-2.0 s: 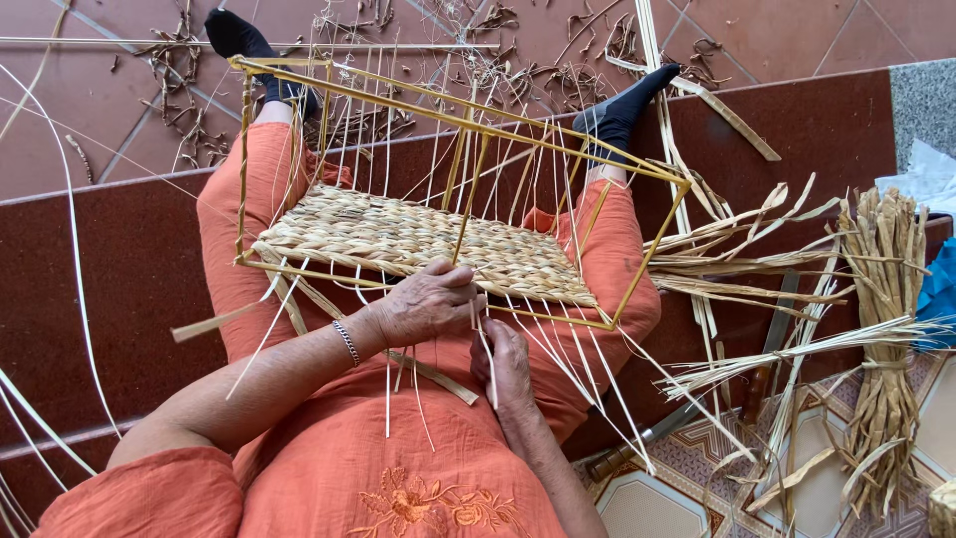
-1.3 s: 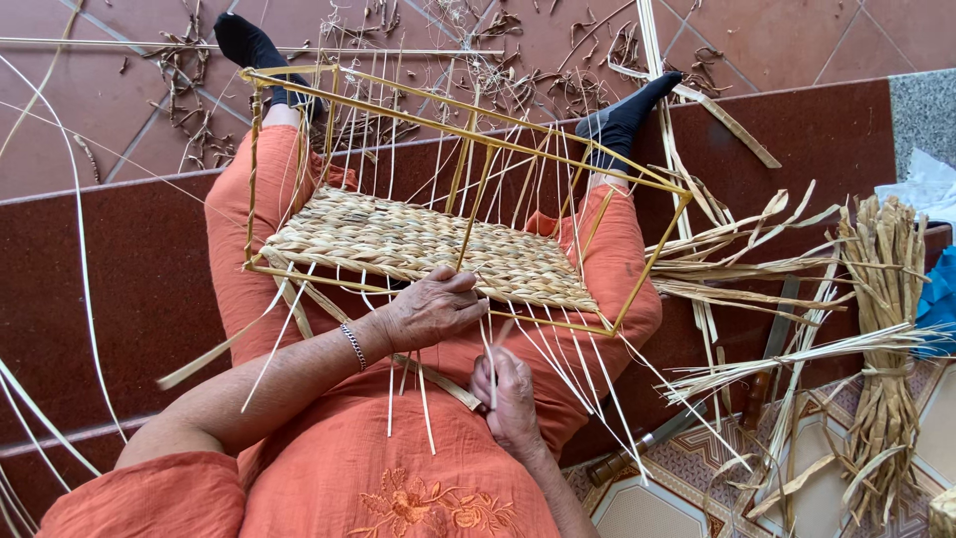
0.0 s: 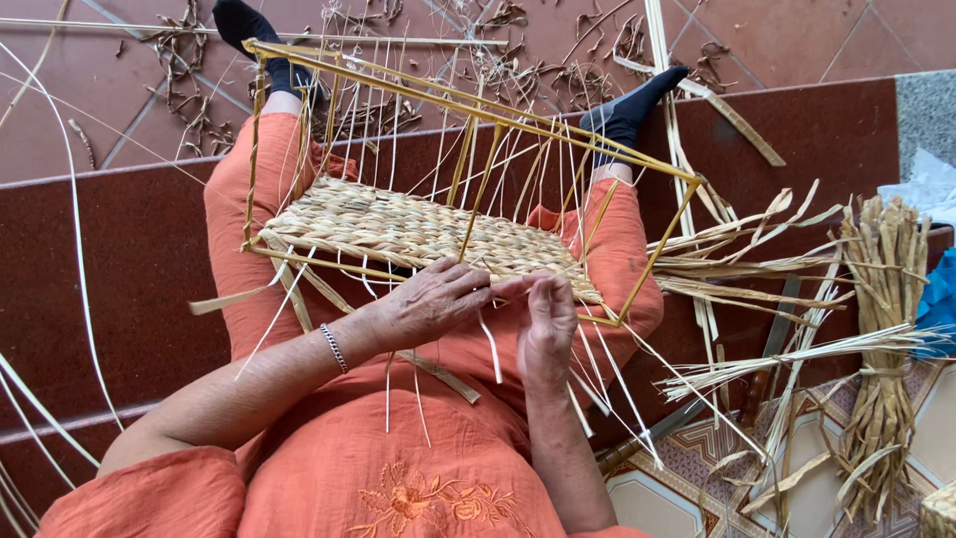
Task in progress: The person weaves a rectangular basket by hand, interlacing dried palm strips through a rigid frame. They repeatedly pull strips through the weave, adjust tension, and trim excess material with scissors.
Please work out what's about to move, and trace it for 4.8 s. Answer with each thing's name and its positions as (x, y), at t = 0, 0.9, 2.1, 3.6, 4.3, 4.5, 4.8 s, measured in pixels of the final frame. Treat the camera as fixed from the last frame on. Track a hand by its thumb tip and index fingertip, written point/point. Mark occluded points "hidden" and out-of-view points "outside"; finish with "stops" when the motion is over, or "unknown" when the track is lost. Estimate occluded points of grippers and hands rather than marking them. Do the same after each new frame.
rectangular woven basket with yellow wire frame: (445, 202) (451, 204) (433, 218) (432, 213) (420, 212) (425, 214) (431, 213)
left hand: (466, 310)/(491, 292) (492, 306)/(493, 284) (487, 315)/(484, 305) (511, 326)/(521, 311) (515, 329)/(517, 320) (522, 328)/(520, 316) (519, 327)/(535, 317)
right hand: (540, 283)/(526, 285) (516, 316)/(496, 308) (552, 289)/(556, 289) (549, 335)/(539, 335) (547, 357)/(556, 335) (544, 345)/(553, 330) (572, 340)/(557, 340)

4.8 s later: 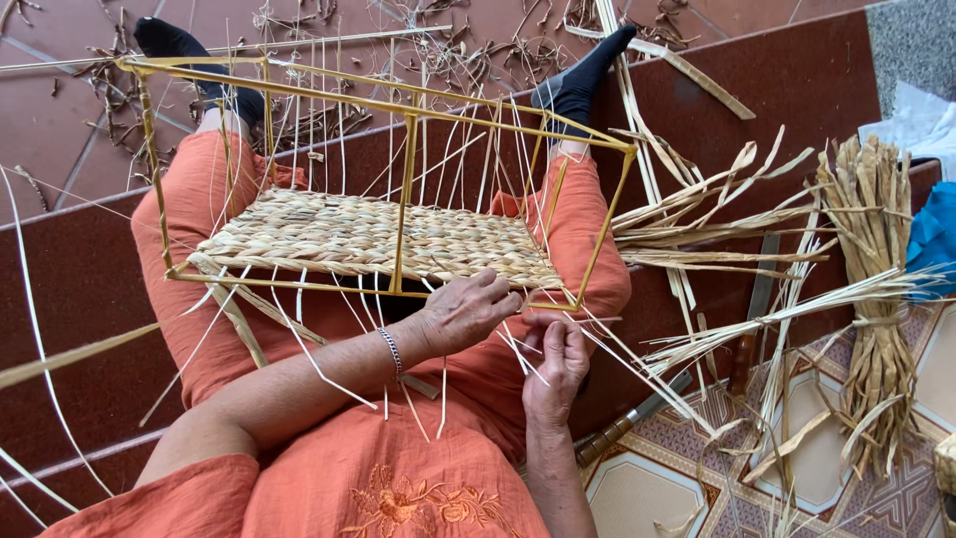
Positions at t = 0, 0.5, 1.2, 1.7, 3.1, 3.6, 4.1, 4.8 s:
rectangular woven basket with yellow wire frame: (385, 203) (389, 197) (391, 194) (394, 191) (388, 142) (375, 139) (371, 152) (398, 190)
left hand: (499, 315)/(515, 302) (511, 309)/(516, 300) (522, 305)/(510, 298) (529, 303)/(515, 295) (559, 244)/(546, 244) (555, 236)/(535, 237) (529, 255)/(517, 251) (534, 309)/(551, 295)
right hand: (557, 321)/(540, 323) (557, 340)/(545, 343) (571, 279)/(554, 281) (585, 297)/(571, 295) (606, 144)/(620, 116) (585, 306)/(586, 293) (577, 218)/(573, 212) (579, 312)/(569, 315)

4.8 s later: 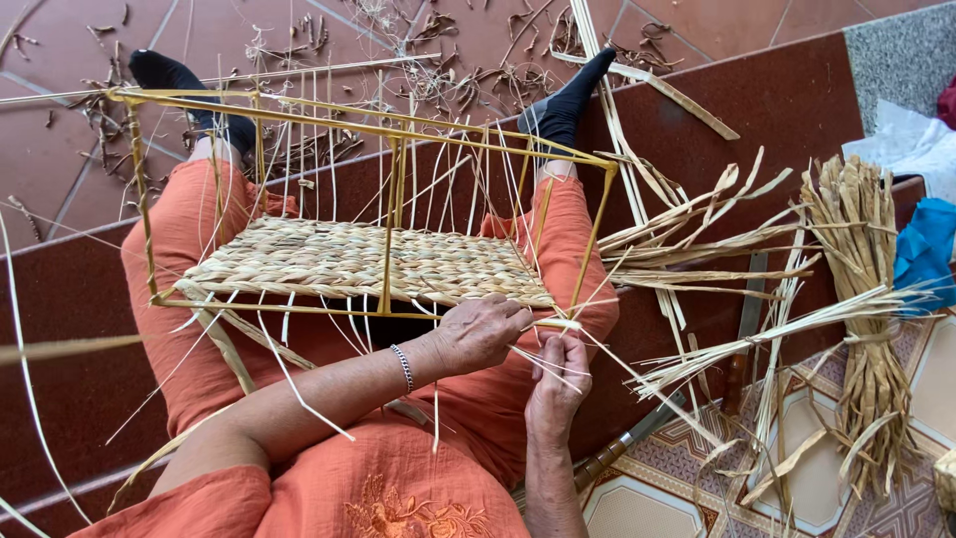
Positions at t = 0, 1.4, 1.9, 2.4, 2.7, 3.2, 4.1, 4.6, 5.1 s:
rectangular woven basket with yellow wire frame: (370, 221) (396, 210) (422, 206) (439, 197) (445, 186) (457, 161) (477, 114) (462, 74) (467, 55)
left hand: (510, 336)/(527, 322) (553, 309)/(538, 308) (572, 315)/(555, 304) (537, 302)/(542, 236) (436, 400)/(439, 349) (292, 289)/(285, 281) (331, 134)/(334, 129) (295, 59)/(302, 49) (323, 62)/(312, 36)
right hand: (555, 339)/(545, 342) (579, 249)/(570, 254) (626, 278)/(630, 256) (545, 337)/(554, 314) (519, 303)/(532, 274) (528, 244)/(546, 242) (607, 68)/(610, 71) outside (447, 23)/outside

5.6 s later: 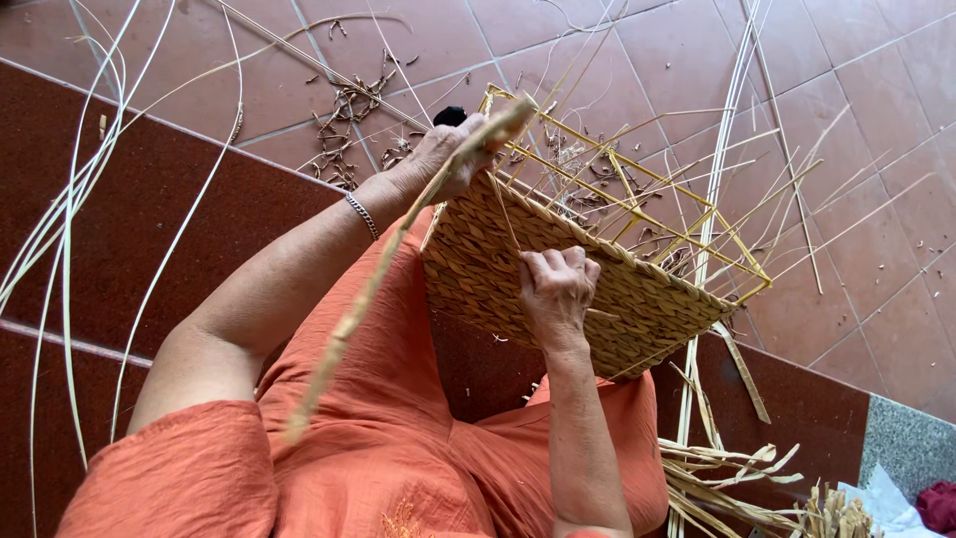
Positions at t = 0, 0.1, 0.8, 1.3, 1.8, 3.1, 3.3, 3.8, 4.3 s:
rectangular woven basket with yellow wire frame: (580, 247) (579, 250) (527, 262) (531, 255) (571, 275) (581, 236) (586, 232) (586, 237) (586, 242)
dried tan palm strip: hidden hidden (705, 501) outside (751, 528) (615, 277) (598, 261) (588, 259) (569, 266)
left hand: (494, 144)/(496, 131) (489, 154)/(487, 144) (418, 193)/(434, 194) (415, 187)/(425, 183) (447, 269)/(457, 254) (477, 194)/(476, 179) (470, 189)/(474, 186) (488, 170)/(494, 160) (497, 168)/(491, 154)
right hand: (518, 260)/(525, 256) (520, 256)/(535, 245) (663, 472)/(662, 466) (749, 512)/(733, 518) outside (585, 209)/(588, 218) (515, 190)/(525, 201) (507, 186)/(514, 179) (504, 181)/(506, 177)

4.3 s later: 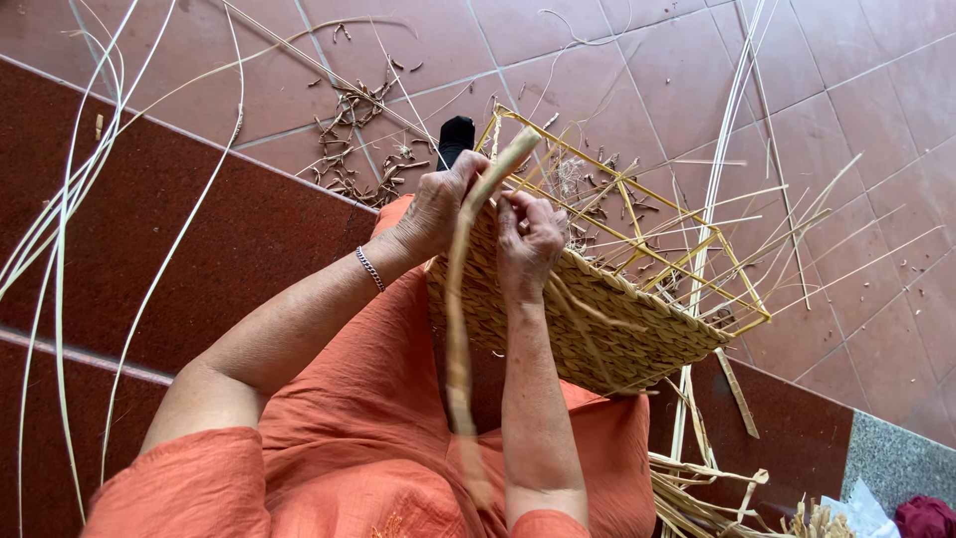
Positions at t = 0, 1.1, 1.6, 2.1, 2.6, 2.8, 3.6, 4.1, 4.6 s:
dried tan palm strip: (565, 290) (586, 276) (581, 327) (633, 328) (604, 300) (600, 295) hidden hidden hidden
left hand: (496, 190)/(490, 176) (500, 192)/(501, 172) (507, 213)/(522, 207) (517, 250)/(511, 227) (498, 235)/(506, 227) (498, 233)/(495, 225) (509, 230)/(532, 214) (523, 265)/(519, 240) (510, 246)/(512, 236)
right hand: (502, 202)/(505, 198) (530, 242)/(534, 237) (537, 279)/(550, 256) (571, 253)/(574, 246) (526, 230)/(545, 236) (526, 217)/(545, 236) (537, 272)/(547, 264) (559, 265)/(560, 260) (532, 246)/(553, 259)

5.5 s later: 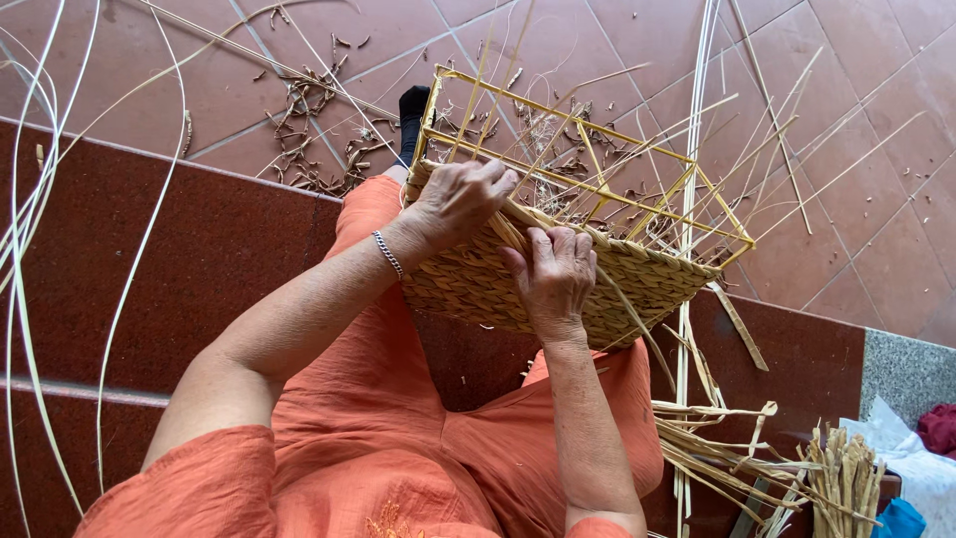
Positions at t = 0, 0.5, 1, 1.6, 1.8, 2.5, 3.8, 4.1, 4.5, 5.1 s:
rectangular woven basket with yellow wire frame: (556, 224) (560, 227) (558, 223) (556, 231) (553, 229) (532, 227) (455, 219) (400, 219) (389, 214) (299, 197)
left hand: (495, 184)/(505, 171) (496, 224)/(516, 208) (504, 212)/(520, 185) (505, 196)/(502, 187) (509, 187)/(513, 167) (493, 237)/(503, 215) (400, 182)/(396, 155) (229, 155)/(225, 148) (205, 121)/(233, 133) (69, 46)/(93, 45)
right hand: (507, 245)/(531, 239) (540, 233)/(540, 219) (552, 212)/(557, 213) (519, 220)/(534, 232) (532, 227)/(544, 226) (539, 227)/(540, 220) (502, 256)/(534, 275) (534, 276)/(553, 296) (546, 269)/(560, 294) (488, 284)/(504, 315)

